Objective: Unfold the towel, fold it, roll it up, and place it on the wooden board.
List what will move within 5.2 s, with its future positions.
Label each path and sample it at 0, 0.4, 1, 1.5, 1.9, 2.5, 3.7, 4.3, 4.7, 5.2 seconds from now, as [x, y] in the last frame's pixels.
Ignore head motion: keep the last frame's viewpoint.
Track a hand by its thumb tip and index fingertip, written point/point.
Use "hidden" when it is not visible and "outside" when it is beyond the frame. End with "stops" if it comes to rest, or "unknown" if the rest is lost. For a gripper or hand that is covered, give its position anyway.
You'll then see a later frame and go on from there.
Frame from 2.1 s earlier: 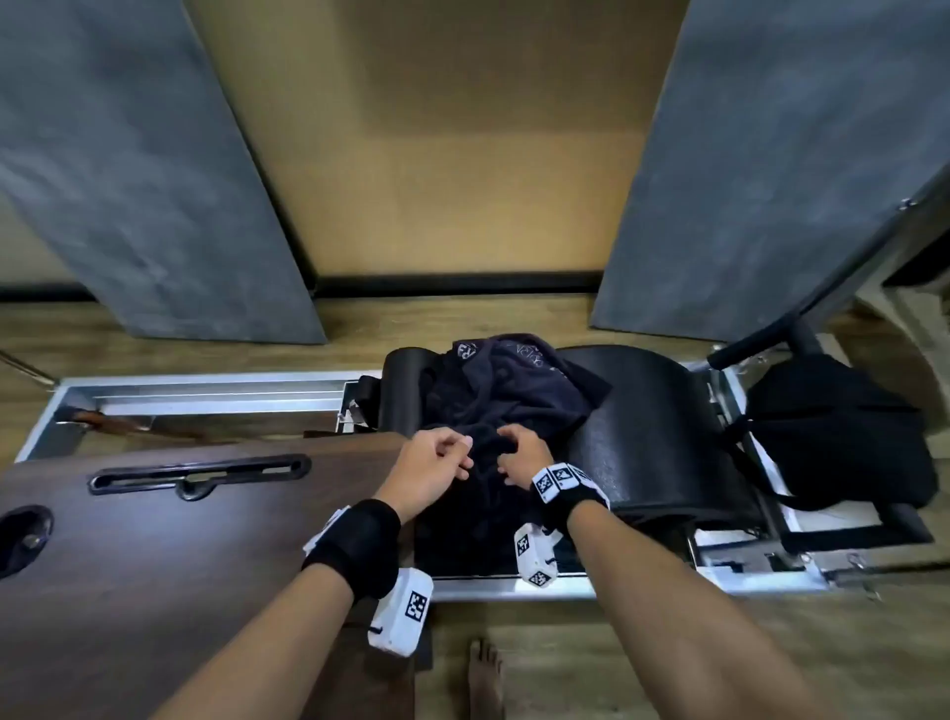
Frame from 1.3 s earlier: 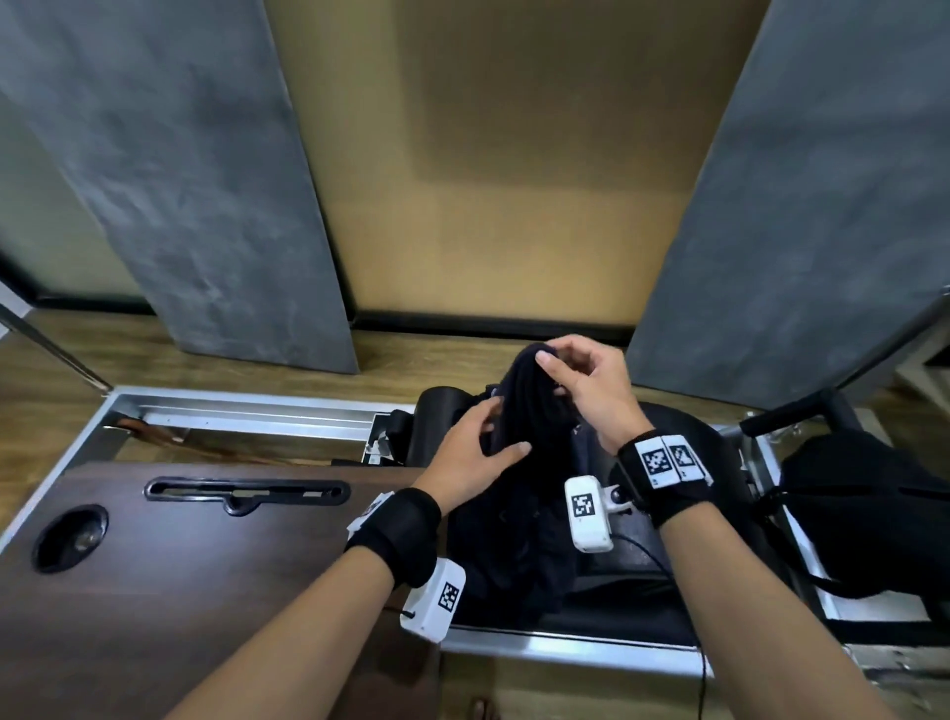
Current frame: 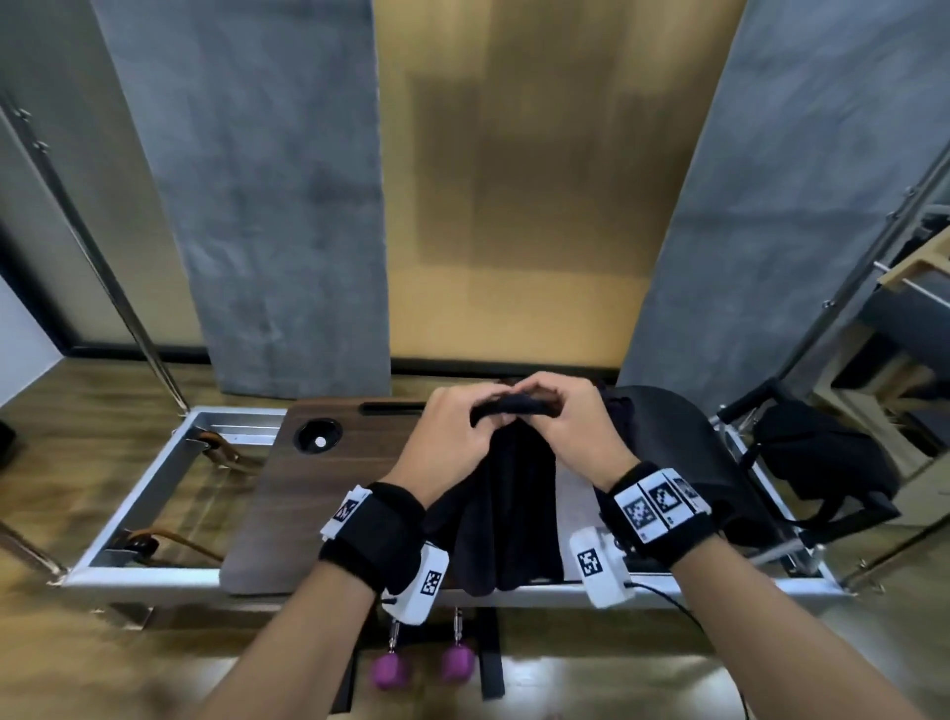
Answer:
dark navy towel with logo: [508, 490] [462, 505] [495, 549] [510, 608] [493, 557] [456, 567] [463, 478] [461, 496] [464, 507] [460, 494]
left hand: [504, 410]/[515, 390] [418, 407]/[439, 400] [518, 431]/[523, 447] [522, 434]/[510, 456] [420, 396]/[418, 426] [327, 400]/[325, 419] [380, 395]/[381, 395] [393, 480]/[388, 492] [387, 561]/[374, 559] [411, 456]/[409, 463]
right hand: [522, 412]/[513, 397] [542, 446]/[543, 453] [535, 437]/[550, 455] [522, 434]/[532, 454] [558, 511]/[564, 513] [615, 433]/[616, 435] [531, 397]/[533, 395] [530, 465]/[527, 467] [551, 558]/[565, 556] [519, 460]/[525, 467]

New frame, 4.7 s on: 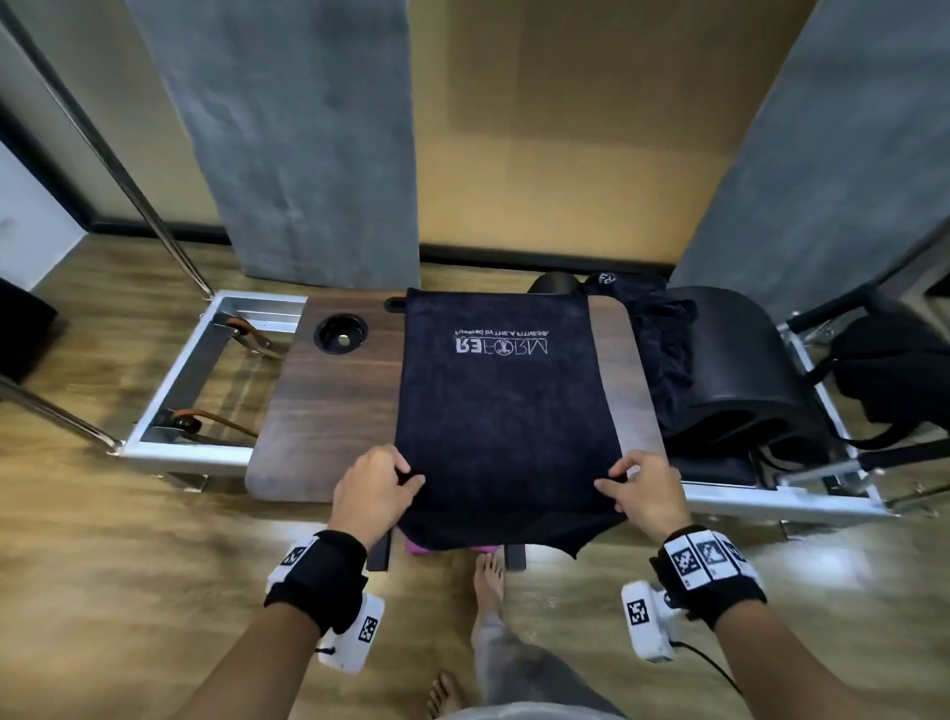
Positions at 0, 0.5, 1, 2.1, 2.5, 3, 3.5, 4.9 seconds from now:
dark navy towel with logo: [505, 423] [502, 411] [498, 413] [497, 398] [497, 383] [502, 344] [496, 352] [524, 234]
left hand: [419, 475]/[405, 472] [446, 365]/[443, 374] [442, 374]/[431, 373] [441, 512]/[436, 476] [420, 438]/[421, 442] [412, 305]/[407, 304] [419, 295]/[417, 292] [376, 190]/[372, 196]
right hand: [599, 482]/[616, 482] [572, 375]/[579, 384] [569, 381]/[579, 378] [569, 482]/[572, 464] [569, 479]/[573, 459] [598, 305]/[603, 303] [578, 301]/[583, 300] [669, 200]/[672, 200]

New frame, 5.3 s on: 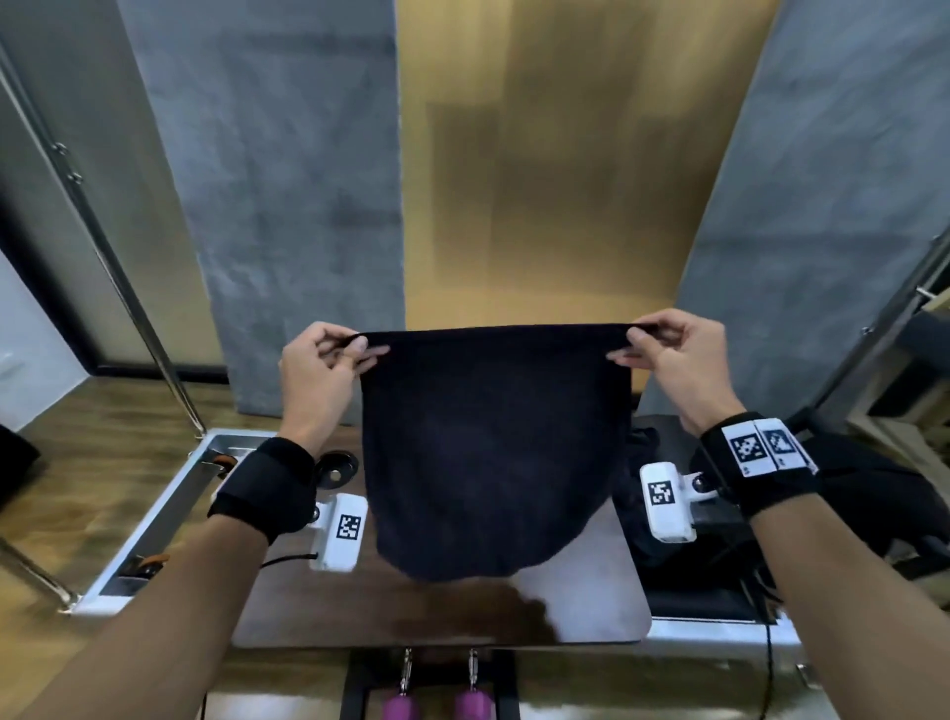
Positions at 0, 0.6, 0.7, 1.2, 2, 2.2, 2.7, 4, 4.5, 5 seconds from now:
dark navy towel with logo: [493, 445] [468, 427] [475, 459] [469, 424] [462, 540] [465, 538] [469, 548] [472, 543] [461, 534] [462, 543]
left hand: [356, 340]/[353, 342] [334, 368]/[332, 375] [330, 370]/[326, 379] [345, 345]/[349, 350] [365, 562]/[353, 601] [406, 519]/[394, 538] [486, 516]/[480, 456] [472, 506]/[460, 462] [423, 611]/[416, 549] [372, 627]/[391, 608]
right hand: [629, 337]/[629, 336] [623, 375]/[631, 383] [622, 373]/[631, 384] [614, 352]/[615, 362] [570, 588]/[570, 603] [573, 538]/[574, 548] [543, 484]/[539, 473] [565, 460]/[568, 467] [508, 614]/[503, 571] [550, 639]/[518, 611]

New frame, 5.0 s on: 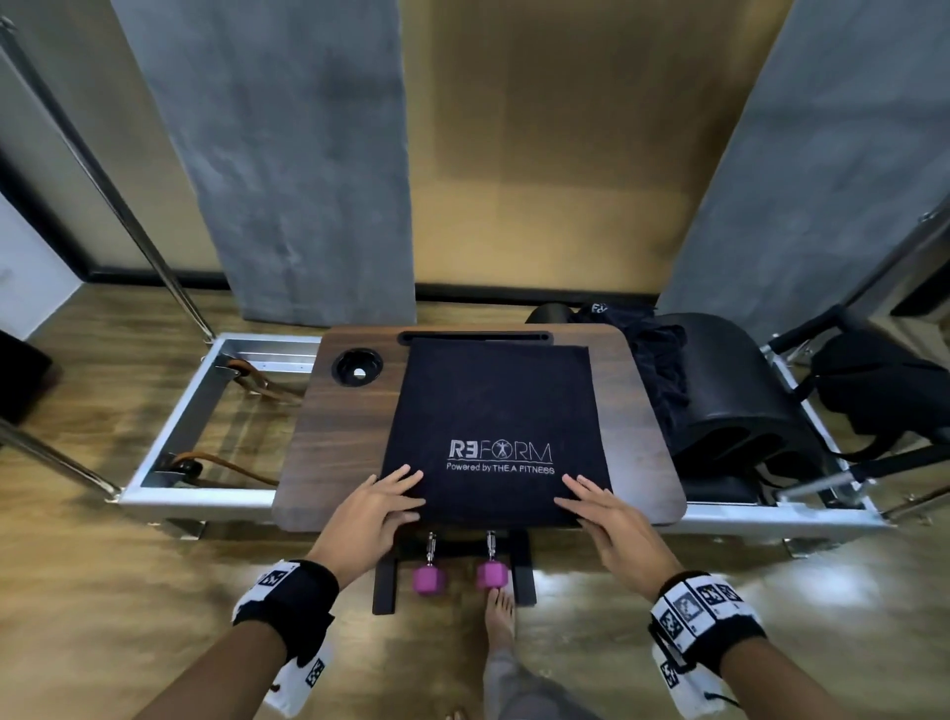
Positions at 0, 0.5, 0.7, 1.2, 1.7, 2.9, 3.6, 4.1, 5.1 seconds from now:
dark navy towel with logo: [497, 434] [515, 410] [516, 404] [517, 407] [517, 407] [503, 434] [503, 429] [504, 430] [497, 415]
left hand: [413, 510]/[429, 494] [431, 381]/[422, 386] [437, 345]/[435, 348] [444, 351]/[434, 345] [525, 413]/[510, 421] [464, 525]/[470, 524] [466, 492]/[448, 483] [472, 486]/[455, 481] [464, 450]/[471, 455]
right hand: [587, 518]/[555, 495] [606, 407]/[606, 409] [612, 373]/[608, 369] [605, 368]/[616, 366] [595, 402]/[588, 400] [547, 528]/[540, 512] [548, 493]/[542, 495] [534, 511]/[521, 496] [511, 474]/[516, 455]

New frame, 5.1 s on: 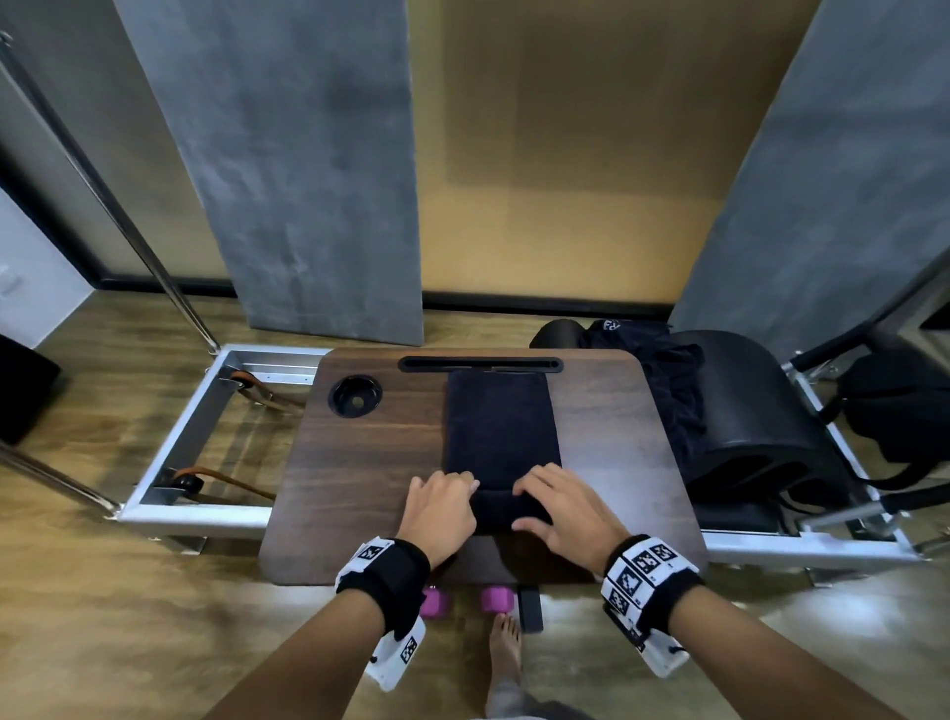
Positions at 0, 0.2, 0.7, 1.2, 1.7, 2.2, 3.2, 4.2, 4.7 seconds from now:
dark navy towel with logo: [500, 453] [500, 451] [499, 440] [498, 430] [496, 419] [495, 399] [505, 373] [378, 371] [374, 372]
left hand: [465, 490]/[472, 496] [476, 478]/[475, 477] [474, 472]/[475, 464] [479, 471]/[476, 437] [470, 408]/[473, 416] [475, 379]/[464, 369] [476, 338]/[461, 353] [340, 337]/[326, 351] [333, 343]/[324, 360]
right hand: [514, 522]/[520, 499] [518, 494]/[517, 488] [511, 477]/[521, 463] [524, 437]/[519, 430] [508, 440]/[511, 415] [516, 385]/[515, 379] [538, 346]/[544, 360] [407, 344]/[425, 362] [402, 345]/[423, 365]

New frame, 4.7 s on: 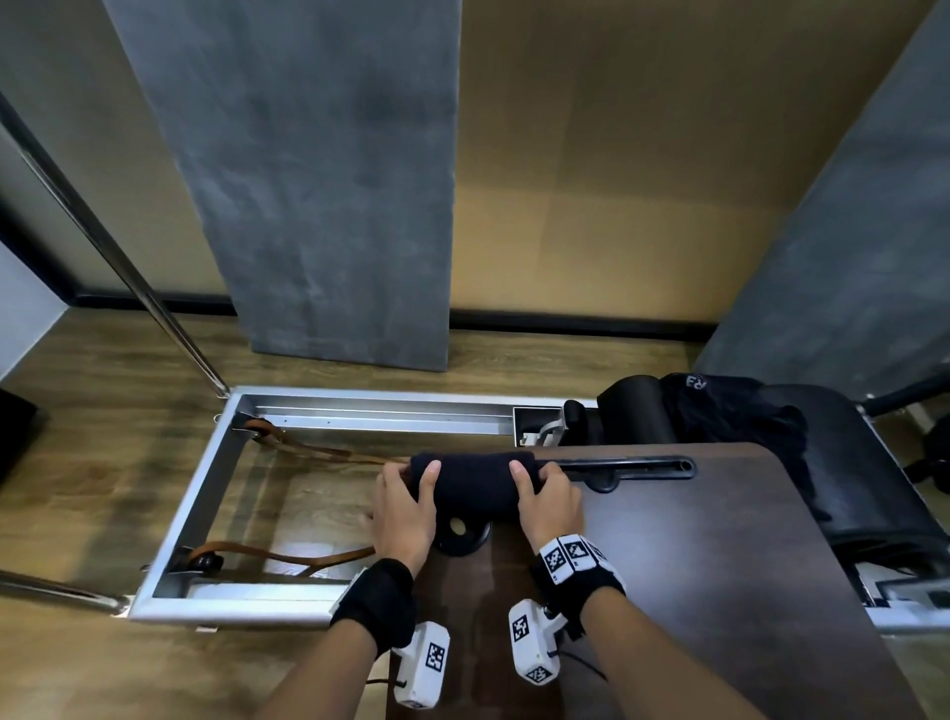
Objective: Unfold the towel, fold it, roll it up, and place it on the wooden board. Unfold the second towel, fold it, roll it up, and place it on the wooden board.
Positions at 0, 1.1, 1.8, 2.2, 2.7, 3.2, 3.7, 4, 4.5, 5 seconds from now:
dark navy towel with logo: [742, 419] [742, 419] [742, 419] [742, 419] [738, 460] [789, 463] outside outside outside outside
left hand: [429, 461]/[413, 477] [418, 467]/[404, 479] [691, 499]/[676, 519] [787, 480]/[779, 497] [823, 460]/[825, 472] [850, 447]/[850, 456] outside outside outside outside
right hand: [517, 462]/[537, 480] [523, 468]/[533, 481] [707, 513]/[699, 528] [863, 484]/[848, 487] [798, 500]/[801, 493] [903, 403]/[906, 401] outside outside unknown

